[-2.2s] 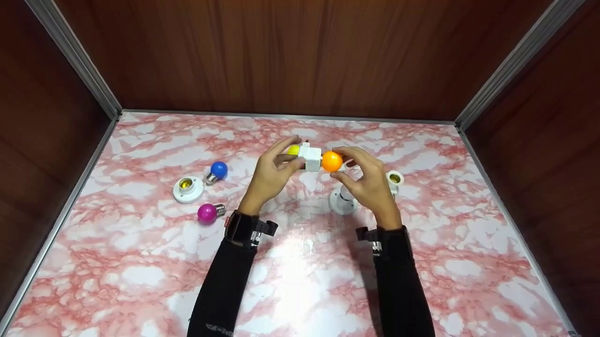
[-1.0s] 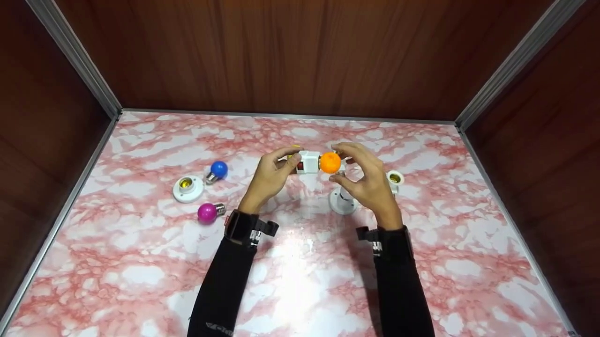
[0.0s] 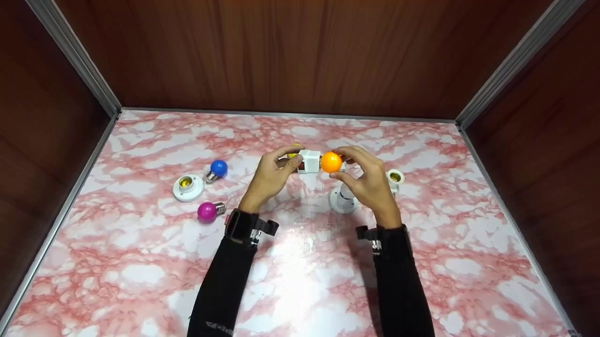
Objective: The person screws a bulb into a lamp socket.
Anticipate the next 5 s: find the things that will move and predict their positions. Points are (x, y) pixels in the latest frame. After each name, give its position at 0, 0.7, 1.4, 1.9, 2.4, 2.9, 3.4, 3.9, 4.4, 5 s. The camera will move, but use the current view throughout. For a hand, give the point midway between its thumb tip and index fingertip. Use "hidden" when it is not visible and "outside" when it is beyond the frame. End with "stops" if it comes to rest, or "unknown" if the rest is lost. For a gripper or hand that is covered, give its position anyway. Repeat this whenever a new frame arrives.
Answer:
orange light bulb: (331, 162) (332, 158) (331, 162) (328, 175) (328, 182) stops
white square socket adapter with red switch: (309, 161) (310, 159) (313, 168) (315, 182) (319, 192) (321, 196) stops
left hand: (307, 150) (309, 150) (312, 164) (315, 180) (320, 190) (320, 193) (321, 194) (317, 188) (302, 176) (242, 155)
right hand: (336, 160) (338, 155) (342, 158) (340, 170) (340, 177) (336, 179) (335, 181) (337, 178) (344, 171) (380, 159)

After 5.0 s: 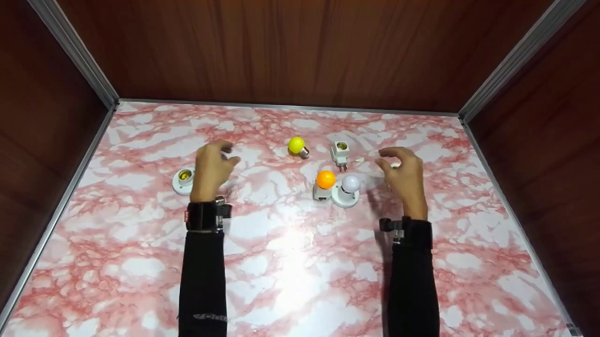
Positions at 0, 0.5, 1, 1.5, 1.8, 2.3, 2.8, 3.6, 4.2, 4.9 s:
blue light bulb: (218, 160) (219, 159) (221, 161) (224, 161) (229, 148) (245, 134) (277, 141) (300, 150) stops
white round plug-in socket: (395, 174) (394, 174) (397, 172) (397, 172) (401, 164) (404, 145) (358, 146) (330, 155) stops
left hand: (242, 148) (225, 152) (225, 156) (228, 155) (235, 142) (252, 128) (283, 135) (308, 147) stops
right hand: (382, 153) (395, 160) (396, 164) (398, 168) (401, 160) (404, 138) (365, 146) (331, 154) stops

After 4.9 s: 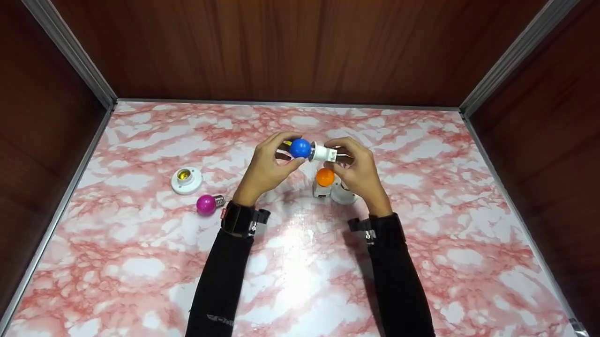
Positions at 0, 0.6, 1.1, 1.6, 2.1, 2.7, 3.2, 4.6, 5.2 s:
right hand: (330, 152) (333, 150) (334, 150) (336, 147) (334, 151) (336, 147) stops

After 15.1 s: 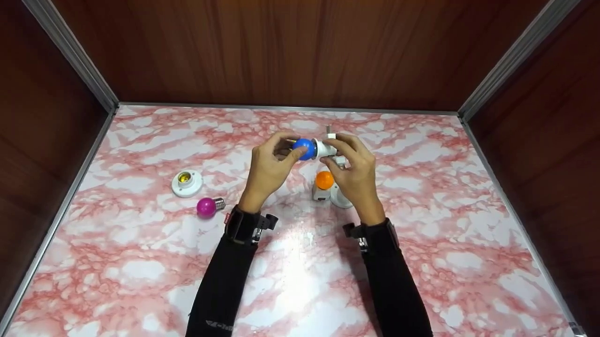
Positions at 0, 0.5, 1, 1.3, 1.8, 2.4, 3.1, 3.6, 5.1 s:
blue light bulb: (305, 149) (309, 145) (290, 164) (281, 179) (284, 182) stops
white round plug-in socket: (325, 147) (324, 150) (299, 174) (287, 189) (289, 192) (285, 195) stops
yellow light bulb: (294, 146) (294, 146) (294, 146) (294, 146) (294, 146) (294, 146) (294, 146) (294, 146) (291, 158)
left hand: (308, 139) (310, 140) (294, 155) (287, 170) (290, 175) (290, 174) (289, 170) (290, 154) (296, 158)
right hand: (327, 145) (325, 150) (299, 171) (290, 186) (296, 188) (302, 186) (352, 147) (361, 142) (344, 153)

